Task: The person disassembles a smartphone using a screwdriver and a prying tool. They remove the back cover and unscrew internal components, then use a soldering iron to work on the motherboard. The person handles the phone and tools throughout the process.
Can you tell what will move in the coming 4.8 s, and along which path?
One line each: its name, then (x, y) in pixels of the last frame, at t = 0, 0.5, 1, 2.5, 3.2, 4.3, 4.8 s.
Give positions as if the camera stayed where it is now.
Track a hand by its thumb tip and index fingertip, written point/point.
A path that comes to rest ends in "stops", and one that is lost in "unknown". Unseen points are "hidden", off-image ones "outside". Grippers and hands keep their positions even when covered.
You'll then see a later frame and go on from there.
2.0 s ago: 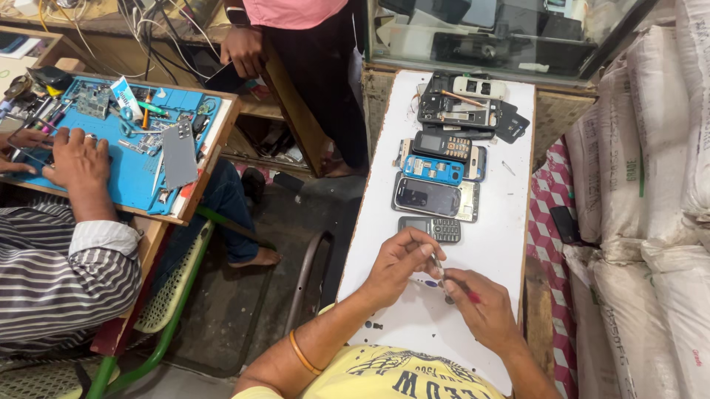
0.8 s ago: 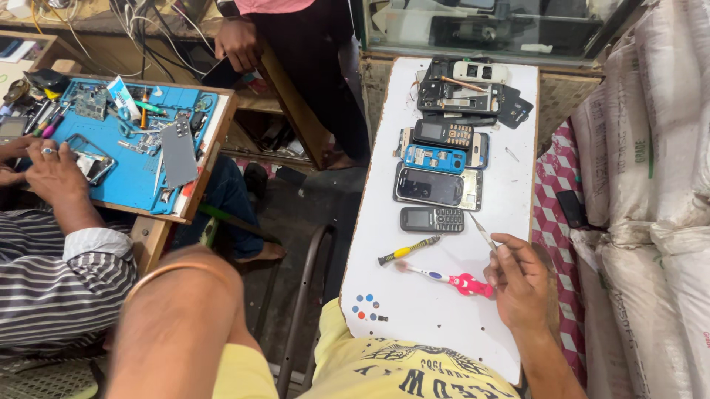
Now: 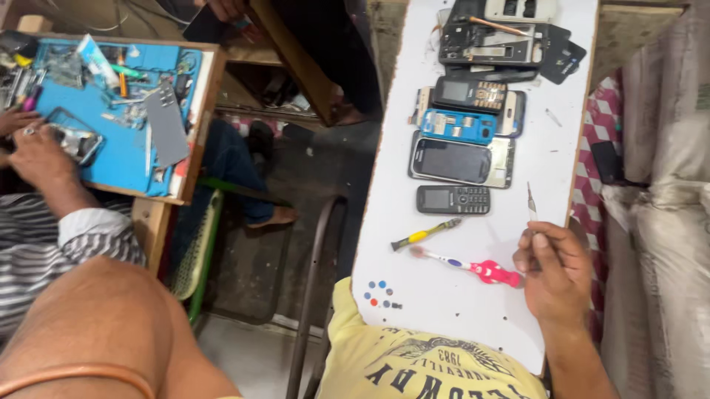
black smartphone frame with exposed internals: (490, 48) (490, 48) (490, 48) (409, 81) (400, 59) (354, 86) (356, 114)
metal craft knife prying tool: (534, 216) (522, 165) (493, 79) (497, 78) (472, 86) (486, 85) (485, 83)
thin copper-coloured rod: (499, 27) (499, 27) (499, 27) (499, 27) (499, 27) (458, 95) (453, 95)
right hand: (534, 239)/(528, 226) (521, 187)/(509, 178) (471, 118)/(475, 91) (459, 104)/(471, 89) (445, 111)/(452, 102) (470, 106)/(475, 100) (466, 106)/(472, 102)

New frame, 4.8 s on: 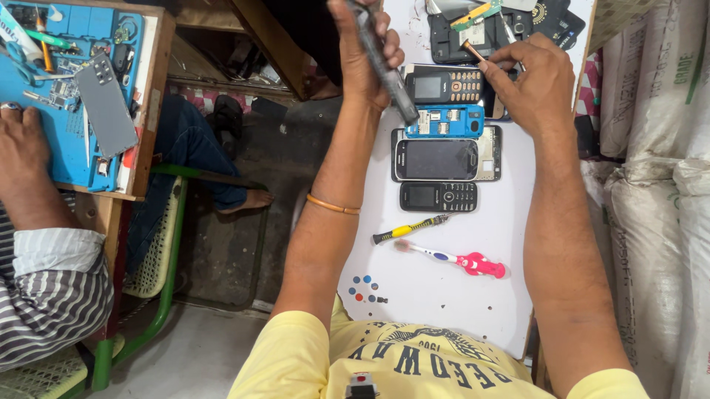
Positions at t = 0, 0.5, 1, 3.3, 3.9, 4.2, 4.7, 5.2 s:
black smartphone frame with exposed internals: (383, 61) (423, 53) (447, 44) (463, 90) (438, 119) (432, 135) (434, 144) (431, 141)
metal craft knife prying tool: (513, 40) (476, 48) (500, 31) hidden (462, 54) (487, 86) (504, 95) (496, 96)
thin copper-coloured rod: (476, 53) hidden hidden hidden hidden (463, 105) stops
left hand: (336, 10)/(371, 2) (384, 6)/outside (418, 26)/outside (393, 26)/(406, 40) (371, 120)/(387, 104) (364, 126)/(384, 111) (370, 131)/(386, 113) (375, 135)/(382, 106)
right hand: (489, 67)/(495, 63) (483, 57)/(470, 73) (501, 46)/(490, 56) (509, 70)/(502, 79) (474, 68)/(456, 82) (505, 100)/(473, 107) (502, 108)/(484, 114) (494, 112)/(480, 115)

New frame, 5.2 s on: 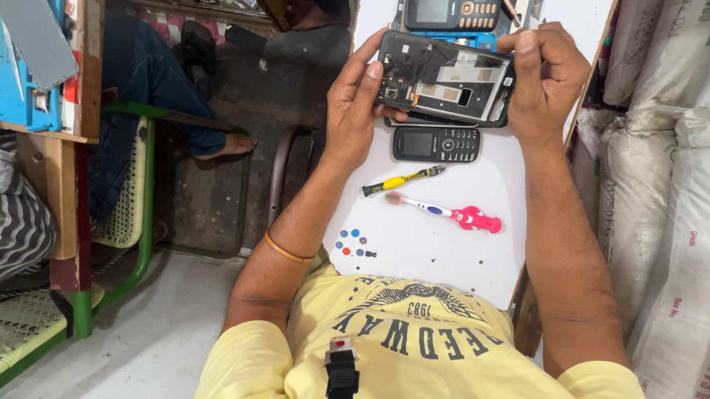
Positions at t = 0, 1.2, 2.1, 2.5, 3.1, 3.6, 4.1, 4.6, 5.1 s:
black smartphone frame with exposed internals: (444, 79) (420, 63) (427, 60) (413, 74) (417, 76) (409, 83) (403, 77) (406, 88) (345, 67)
metal craft knife prying tool: (526, 22) (500, 22) (508, 20) (488, 46) (488, 57) (462, 70) (468, 71) (442, 68) (444, 69)
left hand: (376, 71)/(385, 35) (335, 53)/(365, 27) (343, 60)/(374, 44) (371, 67)/(370, 49) (408, 98)/(406, 74) (399, 89)/(401, 67) (395, 81)/(395, 55) (395, 112)/(379, 37) (329, 66)/(316, 16)
right hand: (523, 42)/(502, 49) (423, 119)/(466, 29) (428, 114)/(473, 32) (480, 60)/(475, 65) (458, 75)/(467, 81) (446, 92)/(458, 95) (436, 93)/(455, 97) (431, 87)/(440, 95) (417, 107)/(430, 88)

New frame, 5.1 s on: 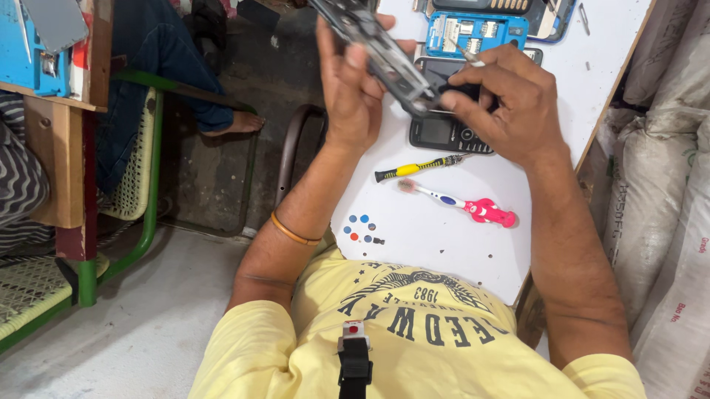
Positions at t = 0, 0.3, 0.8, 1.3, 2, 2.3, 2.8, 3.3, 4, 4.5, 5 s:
black smartphone frame with exposed internals: (372, 53) (352, 43) (387, 51) (390, 52) (383, 58) (372, 49) (376, 48) (390, 53) (399, 61) (397, 66) (365, 41)
metal craft knife prying tool: (474, 61) (446, 97) (481, 67) (461, 89) (457, 96) (459, 94) (442, 93) (437, 94) (440, 99) (463, 103) (464, 95)
left hand: (357, 51)/outside (327, 43)/(327, 4) (383, 55)/outside (391, 56)/(322, 3) (384, 56)/(314, 9) (376, 57)/(297, 20) (391, 60)/(303, 23) (379, 58)/(328, 50) (405, 70)/(341, 56) (421, 89)/(347, 41) (367, 52)/(302, 26)
right hand: (443, 99)/(457, 80) (426, 160)/(435, 111) (457, 101)/(461, 78) (441, 106)/(441, 86) (441, 95)/(445, 80) (458, 85)/(466, 70) (444, 92)/(449, 88) (446, 94)/(445, 88) (452, 91)/(449, 76) (462, 106)/(457, 87) (459, 94)/(452, 67)

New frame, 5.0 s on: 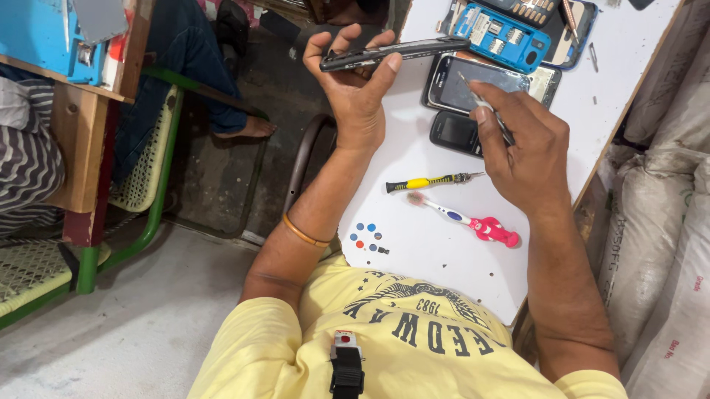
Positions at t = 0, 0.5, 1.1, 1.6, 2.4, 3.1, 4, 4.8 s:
black smartphone frame with exposed internals: (394, 53) (401, 57) (407, 63) (404, 66) (428, 84) (423, 97) (449, 110) (474, 140)
metal craft knife prying tool: (488, 110) (491, 94) (504, 100) (461, 160) (497, 173) stops
left hand: (395, 64)/(335, 35) (404, 67)/(343, 36) (413, 73)/(349, 36) (401, 73)/(324, 16) (432, 94)/(372, 16) (438, 102)/(391, 31) (471, 153)/(434, 44) (474, 185)/(486, 82)
right hand: (481, 110)/(477, 84) (488, 97)/(484, 70) (498, 102)/(491, 81) (455, 178)/(447, 160) (479, 152)/(481, 129) (464, 166)/(466, 136) (494, 145)/(509, 110) (511, 155)/(517, 130)

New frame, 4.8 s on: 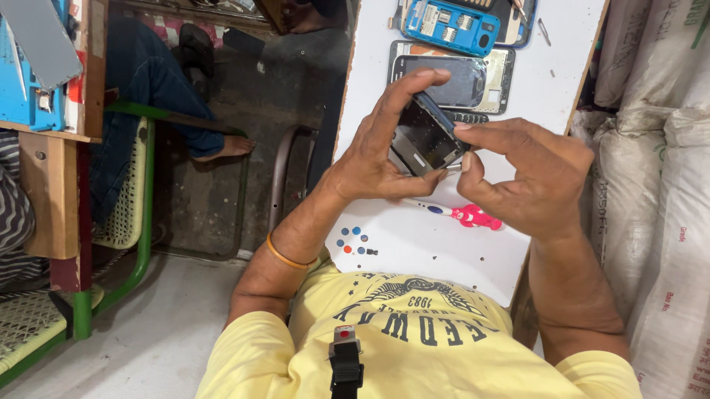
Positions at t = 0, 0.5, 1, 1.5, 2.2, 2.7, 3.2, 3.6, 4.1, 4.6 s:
black smartphone frame with exposed internals: (427, 135) (405, 138) (400, 137) (403, 144) (313, 123) (336, 162) (383, 185) (394, 175) (392, 155) (391, 162)
yellow and black screwdriver: (396, 182) (396, 182) (396, 182) (396, 182) (399, 174) (418, 138) (461, 182) (495, 168) (465, 199) (455, 215)
pink and white toothbrush: (450, 212) (450, 212) (450, 212) (450, 212) (450, 212) (450, 212) (450, 212) (450, 212) (451, 224) (426, 241)
left hand: (440, 177)/(428, 78) (396, 163)/(414, 56) (361, 109)/(432, 107) (374, 122)/(439, 102) (281, 103)/(319, 80) (330, 135)/(342, 105) (406, 166)/(415, 142) (417, 169)/(420, 139) (428, 178)/(429, 125) (423, 180)/(431, 133)
right hand: (464, 145)/(463, 122) (436, 158)/(474, 93) (462, 114)/(461, 92) (484, 113)/(469, 99) (426, 178)/(420, 158) (434, 150)/(437, 140) (463, 203)/(469, 187) (480, 185)/(480, 172) (461, 215)/(458, 203) (459, 226)/(452, 213)

